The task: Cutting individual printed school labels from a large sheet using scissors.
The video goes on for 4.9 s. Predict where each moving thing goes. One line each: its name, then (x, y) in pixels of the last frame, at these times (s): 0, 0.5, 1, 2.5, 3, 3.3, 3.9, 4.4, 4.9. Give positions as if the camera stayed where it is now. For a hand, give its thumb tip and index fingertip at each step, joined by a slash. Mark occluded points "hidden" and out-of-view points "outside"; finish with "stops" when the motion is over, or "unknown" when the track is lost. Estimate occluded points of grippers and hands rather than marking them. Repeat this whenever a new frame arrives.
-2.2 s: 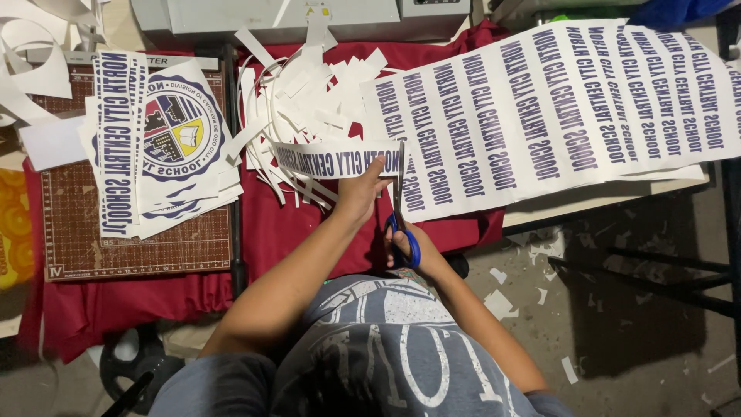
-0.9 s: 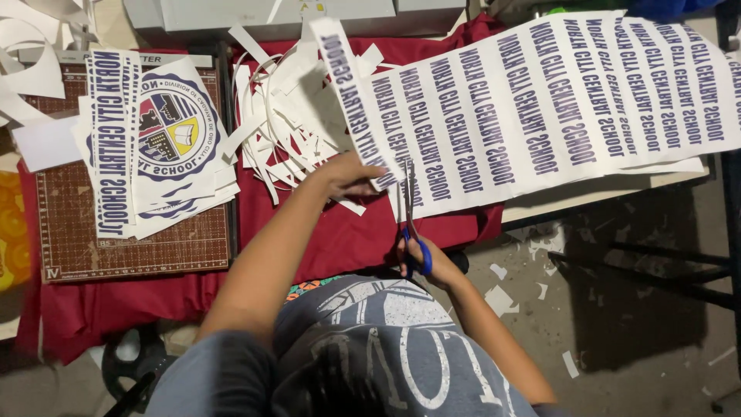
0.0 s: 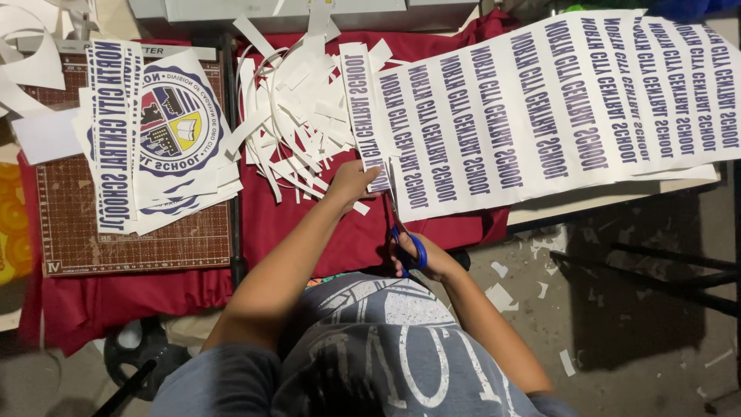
blue-handled scissors: (398, 225) (398, 225) (397, 227) (401, 212) (400, 212) (399, 213) (397, 212) (396, 212) (400, 205)
printed school name label strip: (364, 119) (364, 120) (363, 120) (382, 149) (384, 150) (381, 152) (379, 164) (380, 164) (384, 166)
left hand: (379, 168)/(384, 170) (380, 169)/(385, 171) (380, 172)/(384, 174) (392, 199)/(395, 199) (392, 203)/(394, 204) (387, 194)/(388, 199) (373, 146)/(370, 154) (373, 151)/(372, 158) (377, 158)/(378, 157)
right hand: (401, 232)/(392, 247) (401, 232)/(392, 247) (393, 238)/(396, 257) (397, 218)/(391, 234) (393, 220)/(387, 233) (391, 223)/(389, 236) (394, 223)/(386, 237) (389, 222)/(384, 237) (395, 215)/(387, 229)

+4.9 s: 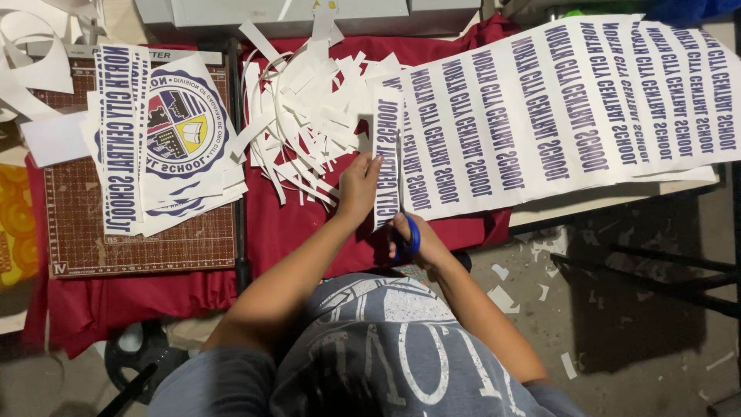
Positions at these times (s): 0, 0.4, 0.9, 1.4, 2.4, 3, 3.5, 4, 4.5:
blue-handled scissors: (402, 205) (401, 204) (405, 199) (406, 194) (421, 168) (446, 157) (449, 159) (392, 206) (389, 202)
printed school name label strip: (387, 166) (389, 169) (392, 173) (394, 176) (378, 197) (351, 176) (344, 168) (308, 154) (306, 158)
left hand: (380, 157)/(380, 157) (383, 162)/(383, 159) (386, 170)/(388, 167) (388, 175)/(389, 170) (377, 182)/(382, 181) (376, 192)/(383, 190) (401, 176)/(399, 168) (366, 145)/(370, 140) (366, 147)/(369, 140)
right hand: (396, 214)/(389, 229) (390, 213)/(385, 225) (397, 207)/(390, 222) (399, 201)/(388, 214) (412, 184)/(402, 192) (416, 168)/(419, 166) (413, 178)/(417, 173) (396, 236)/(383, 229) (393, 226)/(383, 229)

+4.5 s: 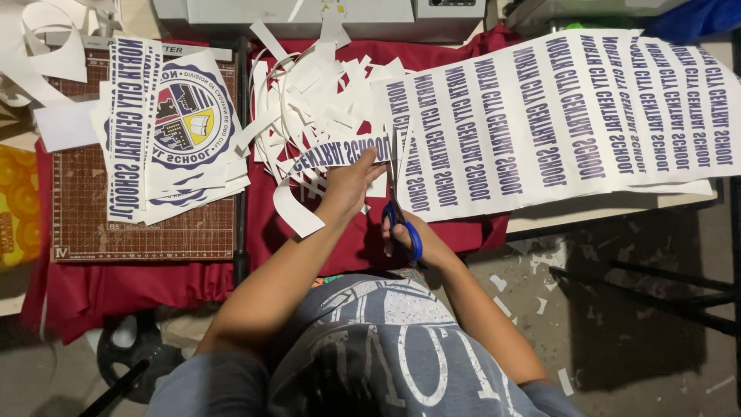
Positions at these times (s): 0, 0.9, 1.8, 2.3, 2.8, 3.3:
blue-handled scissors: (394, 204) (420, 147) (383, 158) (369, 159) (417, 174) (476, 208)
printed school name label strip: (313, 159) (323, 183) (115, 133) (128, 122) (112, 134) (112, 134)
left hand: (373, 149)/(376, 142) (375, 183)/(376, 185) (117, 118)/(104, 97) (156, 109)/(108, 73) (372, 165)/(374, 145) (395, 184)/(404, 161)
right hand: (397, 228)/(387, 231) (391, 177)/(397, 168) (360, 188)/(366, 183) (349, 188)/(355, 184) (397, 194)/(406, 194) (450, 219)/(465, 211)

